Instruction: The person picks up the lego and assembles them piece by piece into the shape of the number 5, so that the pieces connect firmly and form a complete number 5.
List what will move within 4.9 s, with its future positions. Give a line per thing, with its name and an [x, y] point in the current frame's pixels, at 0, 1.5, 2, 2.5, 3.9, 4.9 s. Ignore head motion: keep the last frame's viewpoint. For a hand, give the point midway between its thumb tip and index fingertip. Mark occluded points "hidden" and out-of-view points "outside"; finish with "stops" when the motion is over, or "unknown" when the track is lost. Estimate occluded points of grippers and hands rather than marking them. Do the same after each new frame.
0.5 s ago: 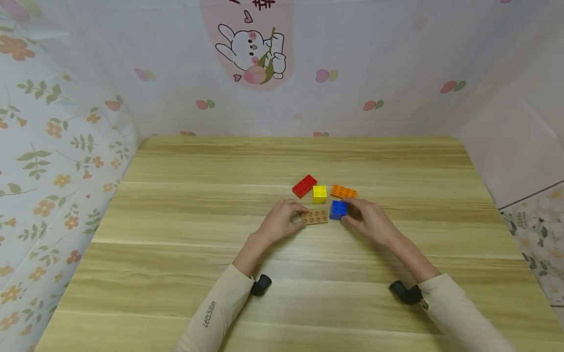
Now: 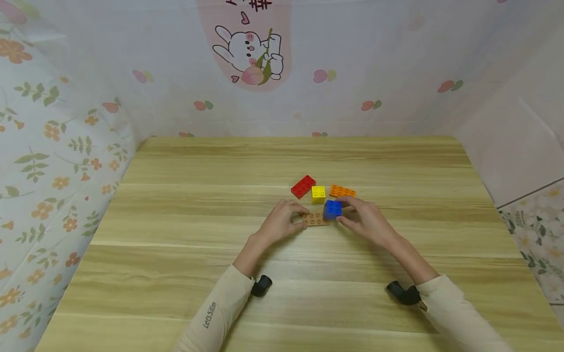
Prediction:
blue square lego brick: [332, 209] [324, 216] stops
right hand: [340, 209] [331, 215] [329, 216] [329, 218] [331, 219] [335, 215]

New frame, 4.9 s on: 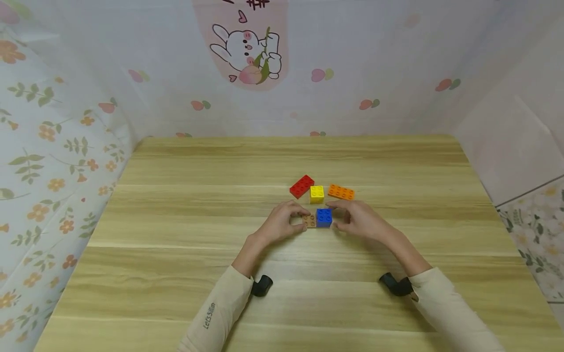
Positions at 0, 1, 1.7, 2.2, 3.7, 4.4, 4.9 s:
red flat lego plate: [301, 186] [301, 186] [305, 180] [319, 175] [320, 201] [319, 211] [319, 211]
right hand: [334, 214] [315, 177] [315, 177] [330, 174] [333, 203] [332, 212] [332, 214]

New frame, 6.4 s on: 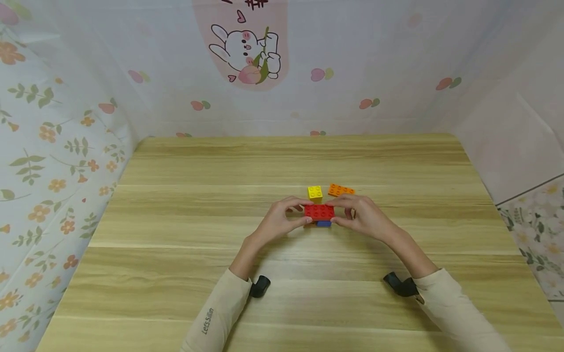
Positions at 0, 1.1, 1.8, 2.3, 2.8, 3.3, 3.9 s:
right hand: [332, 214] [331, 214] [332, 214] [332, 214] [332, 214] [331, 215] [333, 189]

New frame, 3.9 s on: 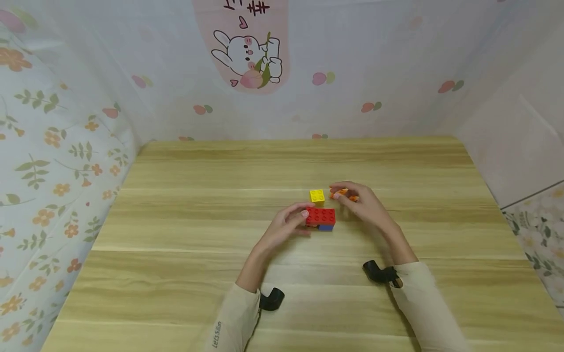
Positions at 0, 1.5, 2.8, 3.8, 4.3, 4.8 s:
yellow square lego brick: [317, 198] [322, 188] [315, 208] stops
right hand: [335, 192] [327, 188] [321, 211] stops

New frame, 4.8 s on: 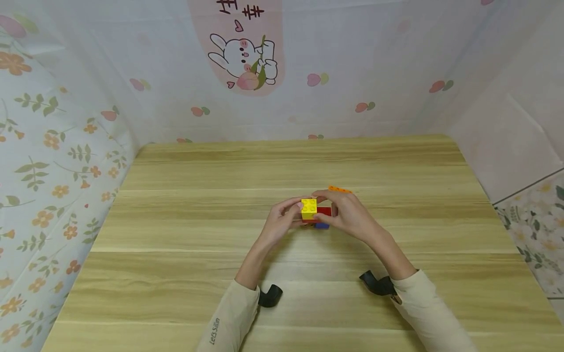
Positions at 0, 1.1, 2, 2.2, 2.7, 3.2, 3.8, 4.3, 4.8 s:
orange flat lego plate: [339, 190] [339, 190] [339, 190] [339, 190] [340, 193] [335, 188] [326, 188] [321, 199] [319, 203]
right hand: [316, 208] [320, 211] [336, 199] [345, 194] [350, 196] [345, 193] [339, 193] [334, 203] [330, 206]

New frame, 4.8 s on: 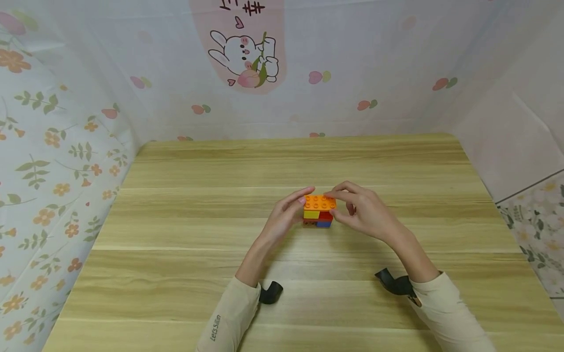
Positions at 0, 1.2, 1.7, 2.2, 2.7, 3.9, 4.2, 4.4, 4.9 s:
left hand: [312, 194] [312, 197] [313, 198] [313, 197] [313, 196] [302, 222] [307, 224] [307, 219] [309, 212]
right hand: [331, 205] [331, 205] [331, 205] [331, 206] [331, 207] [341, 230] [338, 226] [337, 224] [336, 219]

